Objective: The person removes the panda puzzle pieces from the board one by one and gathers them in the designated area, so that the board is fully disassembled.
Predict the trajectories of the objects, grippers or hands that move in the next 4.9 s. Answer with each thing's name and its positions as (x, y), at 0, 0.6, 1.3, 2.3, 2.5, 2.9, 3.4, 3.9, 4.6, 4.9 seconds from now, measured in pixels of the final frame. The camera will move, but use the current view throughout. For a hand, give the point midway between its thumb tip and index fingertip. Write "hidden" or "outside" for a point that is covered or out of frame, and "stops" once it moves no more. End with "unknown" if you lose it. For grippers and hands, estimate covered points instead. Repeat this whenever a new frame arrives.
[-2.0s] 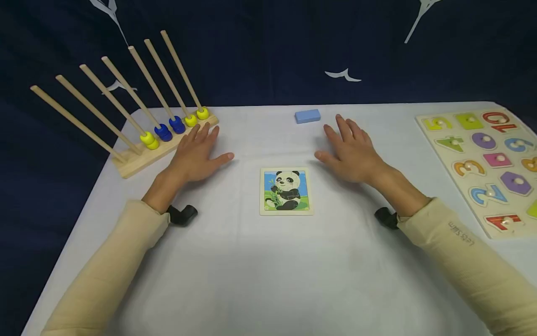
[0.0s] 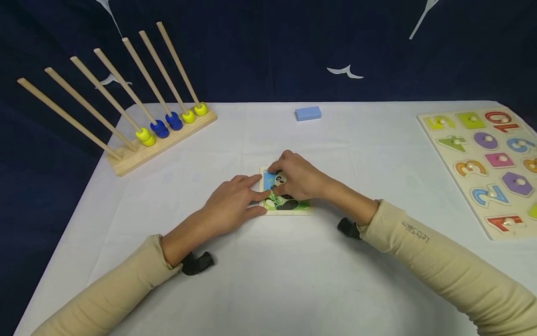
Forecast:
blue sky corner puzzle piece: (270, 177) (270, 176) (270, 175) (273, 174) (277, 174) (292, 174) (320, 170) (326, 172) stops
right hand: (277, 183) (277, 182) (278, 179) (284, 173) (285, 174) (299, 174) (327, 170) (332, 173) stops

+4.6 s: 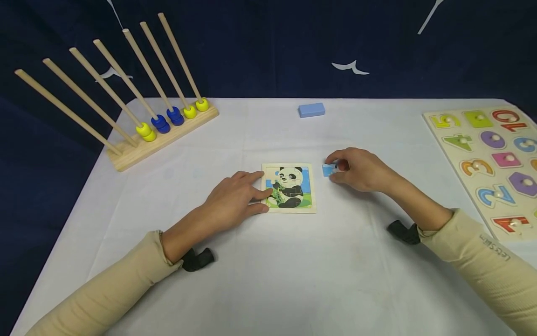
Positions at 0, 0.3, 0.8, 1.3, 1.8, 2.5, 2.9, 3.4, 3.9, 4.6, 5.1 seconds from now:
panda eyes puzzle piece: (288, 174) (288, 174) (288, 174) (288, 174) (286, 174) (287, 172) (288, 171) (286, 171) (288, 171) (317, 169) (342, 169)
right hand: (335, 173) (335, 172) (316, 166) (287, 180) (287, 182) (290, 175) (293, 173) (291, 172) (295, 167) (327, 168) (352, 166)

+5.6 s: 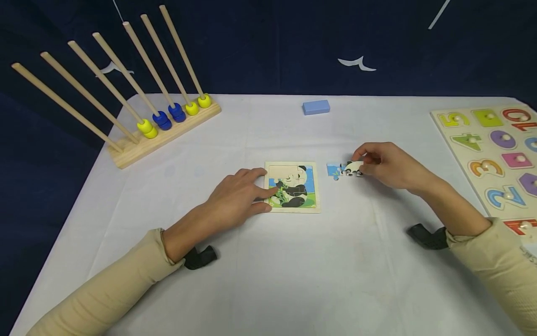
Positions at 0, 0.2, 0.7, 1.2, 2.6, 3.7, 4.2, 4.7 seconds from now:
right hand: (363, 165) (364, 167) (361, 170) (361, 168) (309, 178) (311, 181) (309, 173) (313, 170)

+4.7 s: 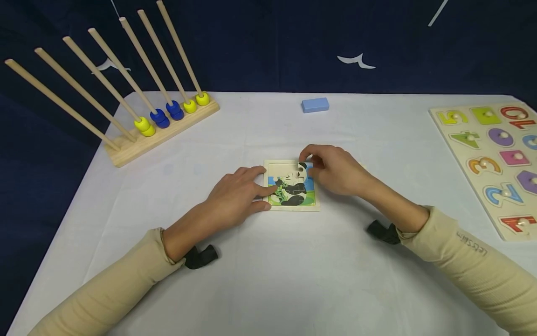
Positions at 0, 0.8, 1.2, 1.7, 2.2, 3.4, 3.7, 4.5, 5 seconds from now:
panda ear and sky corner puzzle piece: (305, 169) (324, 164) (351, 161) (375, 167) (375, 168) hidden hidden (374, 168) (374, 168)
right hand: (312, 168) (330, 161) (356, 157) (380, 163) (378, 168) (356, 168) (333, 176) (288, 186) (289, 187)

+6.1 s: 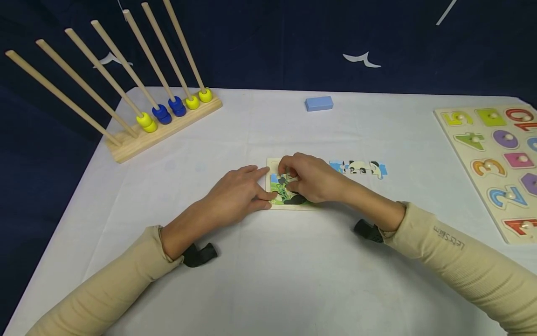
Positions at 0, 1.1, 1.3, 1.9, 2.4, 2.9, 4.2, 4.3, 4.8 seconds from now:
sky and bamboo edge puzzle piece: (279, 182) (279, 181) (280, 180) (297, 180) (321, 184) (338, 190) stops
right hand: (292, 182) (293, 180) (293, 180) (309, 180) (333, 183) (350, 189) stops

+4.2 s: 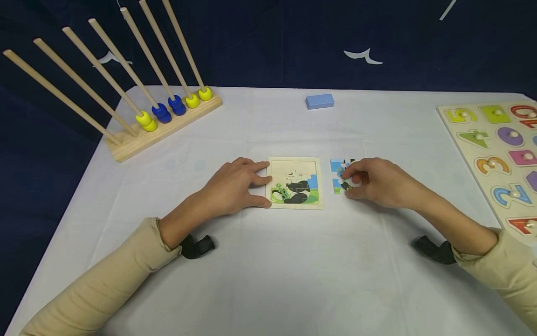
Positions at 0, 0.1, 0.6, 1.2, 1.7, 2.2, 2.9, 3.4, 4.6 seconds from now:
panda mouth and chest puzzle piece: (294, 182) (294, 182) (294, 182) (294, 182) (294, 182) (294, 181) (294, 180) (293, 180) (323, 184)
right hand: (351, 188) (352, 189) (353, 189) (336, 186) (304, 184) (300, 184) (299, 182) (300, 180) (330, 186)

